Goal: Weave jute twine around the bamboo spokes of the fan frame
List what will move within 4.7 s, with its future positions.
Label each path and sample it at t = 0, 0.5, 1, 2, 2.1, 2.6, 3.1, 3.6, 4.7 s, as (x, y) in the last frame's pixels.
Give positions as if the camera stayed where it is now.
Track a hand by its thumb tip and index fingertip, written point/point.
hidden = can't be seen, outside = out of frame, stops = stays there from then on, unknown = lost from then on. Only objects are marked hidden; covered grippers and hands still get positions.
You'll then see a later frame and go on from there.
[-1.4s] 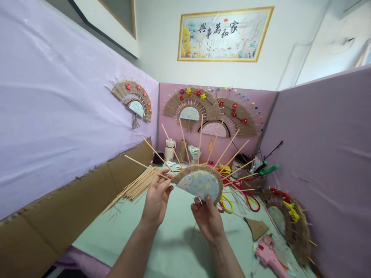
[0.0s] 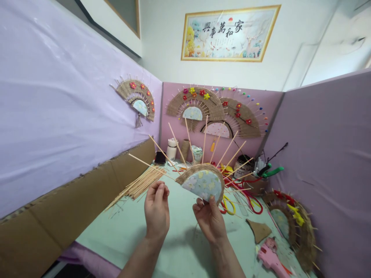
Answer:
semicircular fan frame with bamboo spokes: (203, 182) (202, 184) (202, 184) (195, 186) (195, 186) (196, 186) (196, 186) (196, 186) (207, 193)
left hand: (164, 184)/(164, 184) (173, 187)/(171, 184) (172, 186)/(171, 186) (164, 188)/(164, 183) (162, 188)/(163, 182) (167, 185)/(161, 182) (162, 187)/(164, 183) (169, 187)/(169, 180) (192, 207)/(190, 194)
right hand: (212, 194)/(210, 194) (212, 196)/(210, 195) (211, 196)/(209, 195) (206, 198)/(206, 192) (206, 198)/(206, 192) (206, 198)/(206, 192) (206, 198)/(205, 193) (206, 197)/(206, 192) (207, 197)/(198, 192)

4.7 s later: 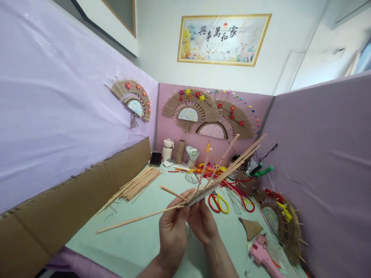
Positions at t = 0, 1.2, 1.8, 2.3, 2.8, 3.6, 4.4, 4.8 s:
semicircular fan frame with bamboo spokes: (202, 193) (187, 182) (189, 183) (196, 189) (198, 190) stops
pink hot glue gun: (264, 256) (268, 254) (288, 240) (225, 243) (217, 237) (216, 239) stops
left hand: (187, 207)/(185, 194) (182, 192)/(171, 182) (187, 192)/(174, 181) (186, 199)/(178, 185) (188, 201)/(183, 188) stops
right hand: (202, 197)/(193, 192) (266, 262)/(269, 254) (283, 248)/(272, 241) (218, 254)/(201, 234) (213, 251)/(198, 242) (210, 258)/(198, 243) (201, 257)/(200, 253) (202, 249)/(200, 253)

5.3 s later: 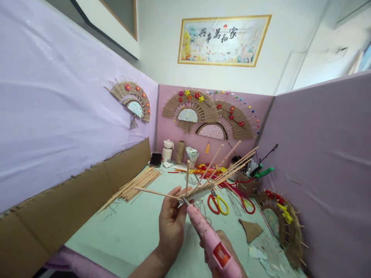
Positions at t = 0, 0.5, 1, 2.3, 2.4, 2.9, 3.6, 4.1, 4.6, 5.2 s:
semicircular fan frame with bamboo spokes: (197, 192) (193, 187) (188, 181) (200, 180) stops
pink hot glue gun: (213, 240) (250, 234) (261, 247) (265, 258) stops
left hand: (187, 201)/(179, 188) (184, 195)/(175, 183) (177, 183)/(169, 175) (179, 186)/(177, 183) (178, 186)/(176, 184) (177, 188)/(175, 185) (174, 186)/(173, 183) (177, 189)/(175, 186) (174, 185)/(174, 185) (175, 185)/(173, 183)
right hand: (202, 259)/(195, 241) (242, 247)/(239, 224) (250, 241)/(253, 232) (203, 189)/(203, 189) (203, 190)/(203, 189) (203, 190)/(202, 189) (202, 190)/(202, 189) (203, 190)/(203, 190) (202, 191)/(202, 189) (202, 192)/(200, 196)

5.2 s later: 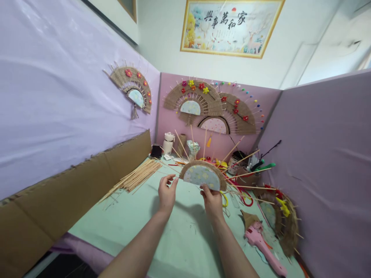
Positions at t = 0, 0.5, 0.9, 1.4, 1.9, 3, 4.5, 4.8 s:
left hand: (176, 178)/(175, 175) (176, 178)/(176, 179) (190, 187)/(191, 198) (184, 182)/(181, 176) (178, 180)/(178, 179) (178, 180)/(169, 171) (184, 179)/(186, 176) (192, 187)/(192, 182)
right hand: (204, 185)/(201, 188) (201, 186)/(200, 188) (211, 181)/(211, 181) (210, 182)/(209, 182) (205, 184)/(206, 185) (203, 184)/(203, 183) (202, 184)/(201, 183) (207, 182)/(205, 182)

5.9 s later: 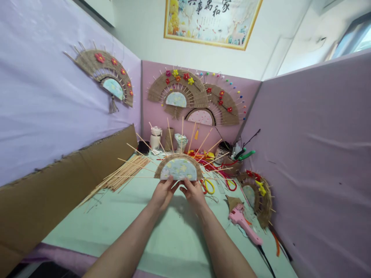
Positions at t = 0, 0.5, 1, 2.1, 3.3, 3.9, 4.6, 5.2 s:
semicircular fan frame with bamboo spokes: (179, 168) (168, 162) (182, 180) (182, 168) (173, 165) (174, 165) (176, 166) (182, 167)
left hand: (173, 175)/(174, 169) (162, 169)/(162, 168) (173, 174)/(180, 175) (186, 184)/(184, 177) (174, 169)/(176, 165) (175, 170)/(176, 165) (177, 171)/(179, 166) (173, 169)/(175, 164)
right hand: (186, 178)/(185, 176) (242, 177)/(235, 177) (184, 180)/(181, 181) (192, 174)/(195, 175) (200, 173)/(196, 171) (196, 175)/(197, 176) (192, 174)/(191, 172) (197, 172)/(197, 170)

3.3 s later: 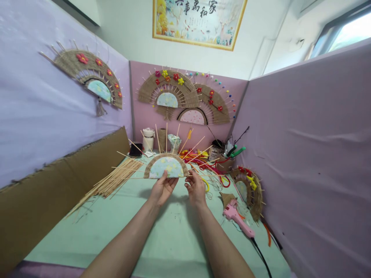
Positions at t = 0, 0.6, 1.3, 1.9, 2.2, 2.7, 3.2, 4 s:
semicircular fan frame with bamboo spokes: (166, 167) (167, 167) (169, 168) (176, 168) (175, 167) stops
right hand: (193, 172)/(190, 171) (190, 175)/(191, 176) (185, 175)/(184, 172) (190, 172)/(190, 170) (193, 171)/(192, 169) (193, 170)/(192, 170) (195, 170)/(192, 170) (189, 171)/(185, 171)

